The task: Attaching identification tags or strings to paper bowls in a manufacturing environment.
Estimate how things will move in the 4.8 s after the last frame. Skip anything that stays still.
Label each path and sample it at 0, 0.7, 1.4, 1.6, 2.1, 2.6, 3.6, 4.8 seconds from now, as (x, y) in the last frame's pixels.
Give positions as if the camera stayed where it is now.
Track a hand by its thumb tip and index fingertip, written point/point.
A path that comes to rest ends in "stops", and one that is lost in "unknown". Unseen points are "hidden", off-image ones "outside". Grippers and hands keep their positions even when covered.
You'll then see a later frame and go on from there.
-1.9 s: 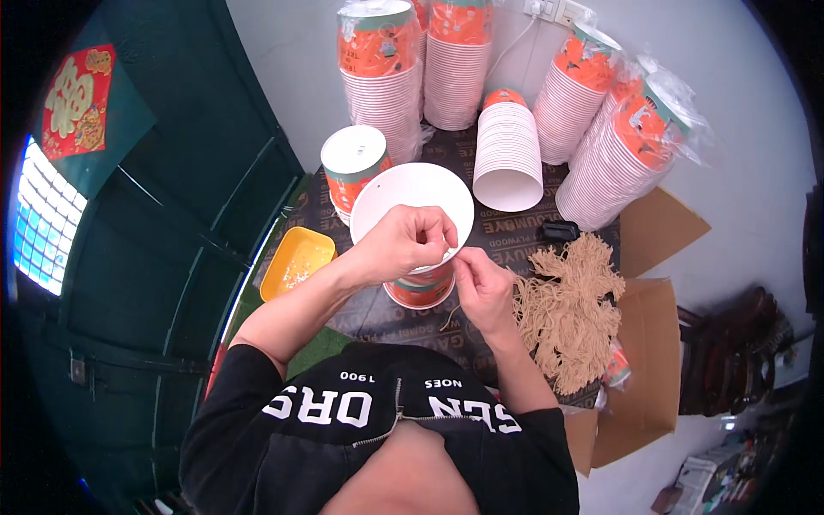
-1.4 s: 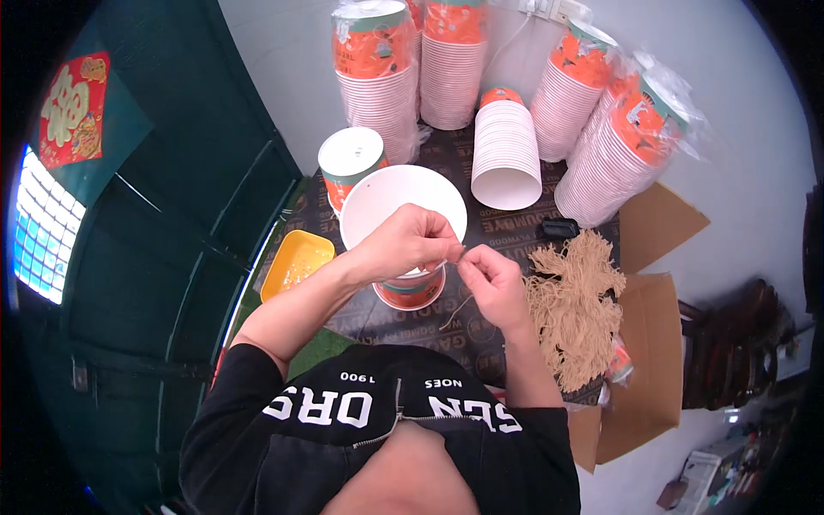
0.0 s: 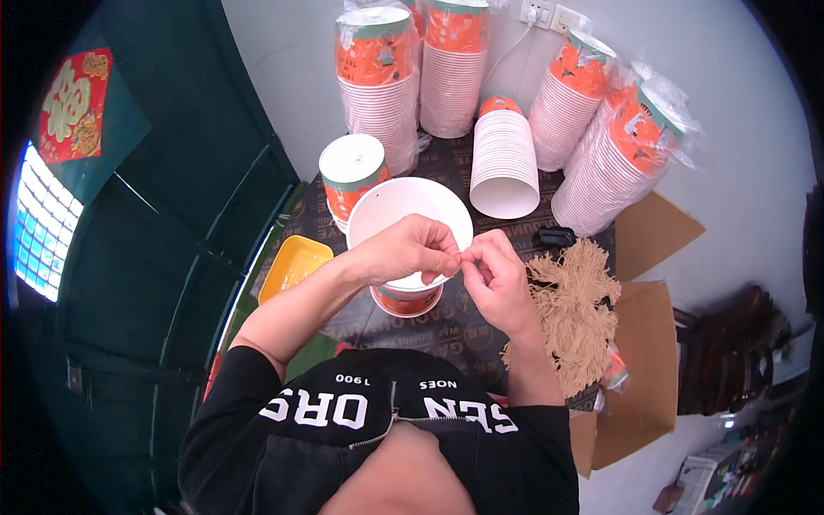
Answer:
orange paper bowl with punched holes: (409, 234) (413, 235) (401, 225) (401, 223) (375, 228) (373, 226) (374, 224) (371, 236)
piece of tan twine: (462, 263) (463, 258) (451, 250) (449, 245) (433, 236) (429, 241) (430, 241) (428, 254)
left hand: (454, 269)/(453, 267) (455, 271)/(453, 264) (440, 258)/(444, 244) (435, 260)/(435, 248) (423, 260)/(418, 248) (418, 258)/(416, 246) (410, 233)/(406, 236) (419, 257)/(415, 251)
right hand: (465, 266)/(466, 260) (472, 265)/(470, 252) (463, 260)/(457, 247) (462, 258)/(454, 243) (443, 245)/(431, 234) (439, 250)/(430, 242) (437, 260)/(438, 256) (432, 246)/(436, 245)

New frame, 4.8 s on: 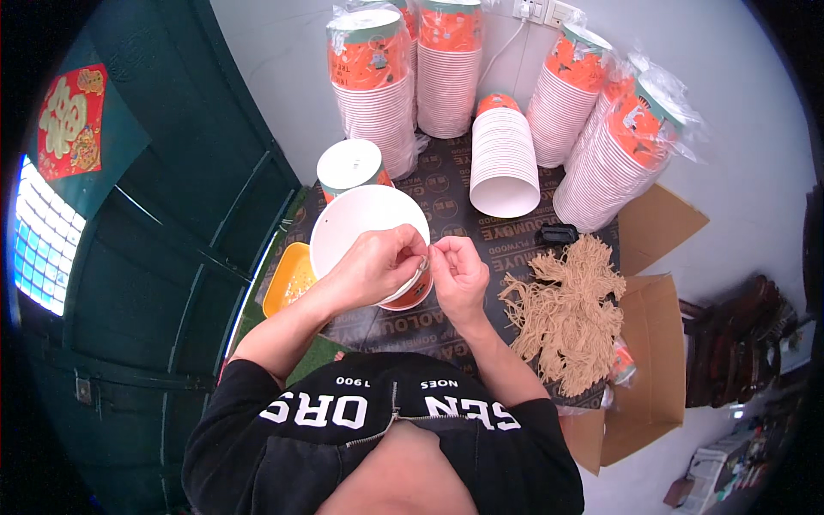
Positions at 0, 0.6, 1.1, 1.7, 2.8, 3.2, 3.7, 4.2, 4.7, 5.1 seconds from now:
orange paper bowl with punched holes: (369, 242) (370, 242) (369, 243) (369, 243) (371, 249) (372, 248) (384, 249) (319, 181) (410, 210) (429, 205)
piece of tan twine: (427, 257) (423, 267) (421, 264) (419, 263) (441, 279) (435, 284) (446, 286) (409, 214) (466, 202) (494, 197)
upside-down orange paper bowl with green band: (408, 294) (408, 294) (408, 294) (408, 294) (408, 294) (408, 294) (408, 294) (390, 267) (428, 281) (447, 277)
left hand: (417, 261)/(414, 255) (408, 265)/(406, 260) (409, 268)/(408, 263) (410, 260)/(412, 256) (408, 276)/(407, 273) (404, 276)/(403, 275) (313, 272)/(344, 266) (313, 248)/(317, 241) (416, 260)/(406, 250) (457, 258)/(442, 251)
right hand: (431, 249)/(435, 248) (433, 271)/(437, 266) (426, 267)/(429, 259) (425, 267)/(424, 263) (453, 275)/(454, 282) (462, 260)/(455, 279) (479, 234)/(469, 253) (415, 253)/(434, 239) (453, 239)/(460, 240) (505, 189)/(497, 198)

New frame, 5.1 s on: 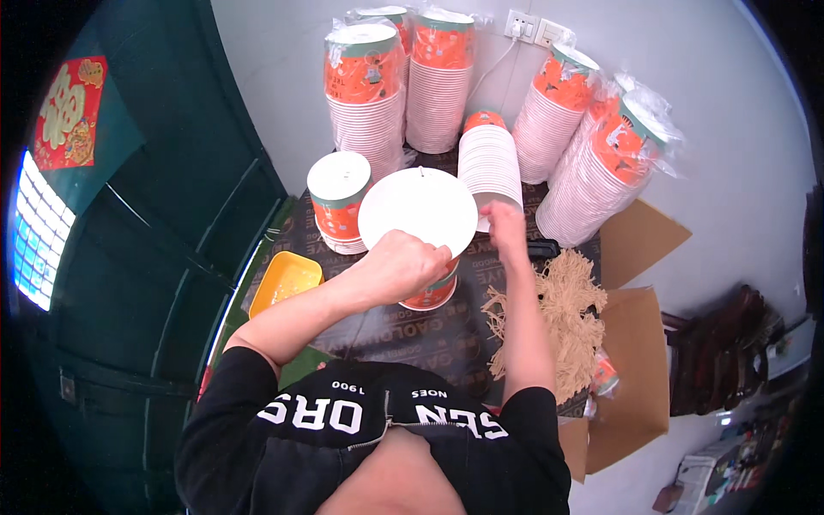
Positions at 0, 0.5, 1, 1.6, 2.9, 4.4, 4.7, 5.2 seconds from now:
orange paper bowl with punched holes: (417, 219) (422, 218) (406, 215) (408, 216) (415, 218) (429, 228) (428, 219) (437, 222)
piece of tan twine: (479, 212) (485, 191) (464, 209) (468, 229) (467, 213) (483, 222) (477, 214) (474, 209)
left hand: (443, 271)/(429, 263) (450, 258)/(448, 251) (450, 267)/(457, 242) (455, 302)/(450, 298) (394, 246)/(400, 237) (403, 263)/(414, 257) (402, 265)/(417, 263) (403, 281)/(417, 277)
right hand: (490, 204)/(482, 213) (559, 222)/(538, 218) (567, 262)/(512, 206) (493, 266)/(497, 240) (491, 264)/(497, 262) (465, 261)/(472, 258) (464, 256)/(471, 253) (464, 273)/(476, 265)

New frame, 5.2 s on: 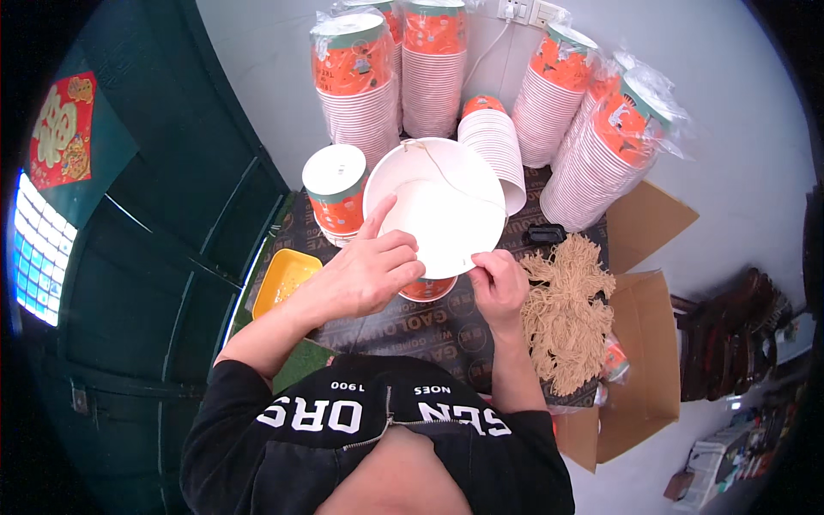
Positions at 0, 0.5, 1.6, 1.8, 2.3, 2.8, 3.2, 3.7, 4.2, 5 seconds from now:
piece of tan twine: (472, 196) (467, 216) (482, 217) (480, 215) (469, 224) (485, 223) (483, 220) (469, 224) (476, 237) (474, 244)
left hand: (402, 274)/(416, 270) (448, 270)/(461, 260) (458, 243)/(450, 249) (457, 240)/(448, 247) (463, 246)/(458, 251) (470, 245)/(463, 252) (470, 249)/(470, 255) (469, 250)/(474, 250) (474, 246)/(474, 244) (471, 241)/(469, 241)
right hand: (465, 263)/(477, 255) (457, 271)/(466, 264) (465, 256)/(477, 246) (461, 263)/(471, 255) (462, 264)/(469, 261) (476, 260)/(482, 253) (495, 230)/(495, 216) (479, 228)/(476, 219) (487, 248)/(492, 235) (480, 252)/(485, 249)

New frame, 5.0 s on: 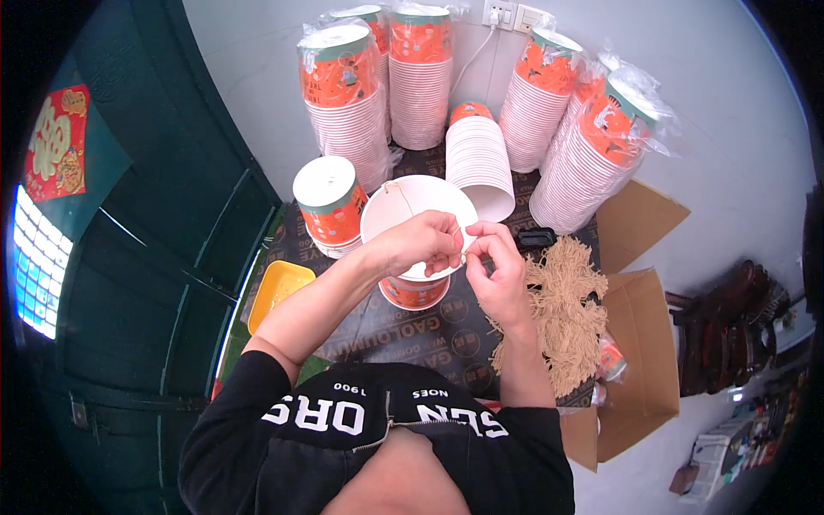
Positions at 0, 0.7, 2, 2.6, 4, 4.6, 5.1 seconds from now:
piece of tan twine: (462, 251) (461, 253) (426, 216) (418, 212) (449, 240) (445, 245) (446, 237)
left hand: (459, 249)/(457, 249) (458, 257)/(454, 247) (446, 250)/(440, 244) (445, 247)/(440, 248) (443, 229)/(437, 235) (432, 230)/(428, 236) (443, 238)/(440, 236)
right hand: (468, 259)/(473, 256) (465, 267)/(468, 262) (460, 256)/(455, 242) (461, 257)/(466, 256) (467, 243)/(466, 236) (457, 263)/(460, 263) (455, 257)/(460, 253)

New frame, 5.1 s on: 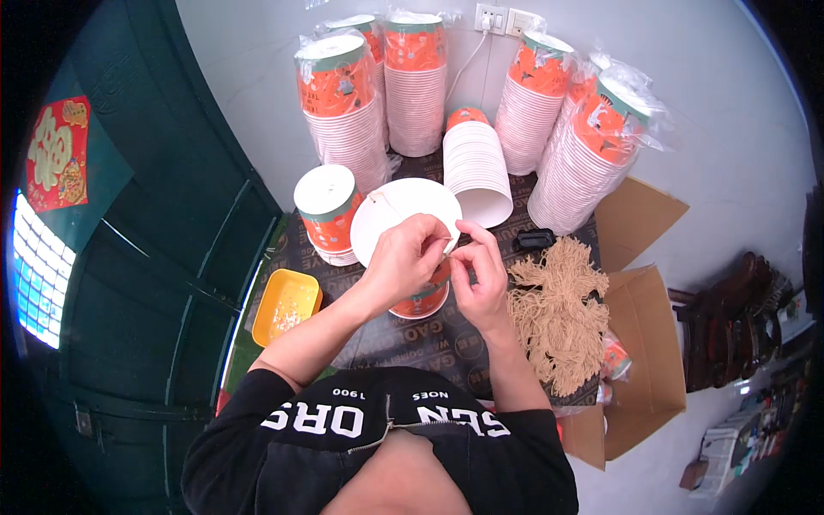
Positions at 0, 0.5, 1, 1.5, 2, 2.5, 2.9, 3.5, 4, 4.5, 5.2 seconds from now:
orange paper bowl with punched holes: (406, 230) (410, 230) (408, 230) (412, 230) (417, 230) (418, 229) (418, 226) (419, 227) (421, 227) stops
piece of tan twine: (444, 239) (447, 246) (446, 250) (441, 251) (443, 245) (443, 253) (442, 253) (445, 255) (447, 257) (451, 256) (478, 251)
left hand: (441, 241)/(439, 238) (443, 251)/(440, 248) (441, 242)/(443, 235) (427, 249)/(424, 244) (428, 266)/(427, 262) (431, 269)/(434, 263) (434, 262)/(431, 256) (432, 261)/(435, 256) (440, 269)/(442, 260) (439, 269)/(441, 263) (427, 274)/(425, 275)
right hand: (454, 259)/(459, 254) (450, 259)/(455, 257) (441, 264)/(446, 261) (441, 262)/(449, 260) (447, 256)/(457, 259) (450, 256)/(456, 252) (450, 261)/(452, 252) (454, 259)/(452, 261) (453, 261)/(452, 264) (452, 262)/(453, 265) (495, 239)/(490, 223)

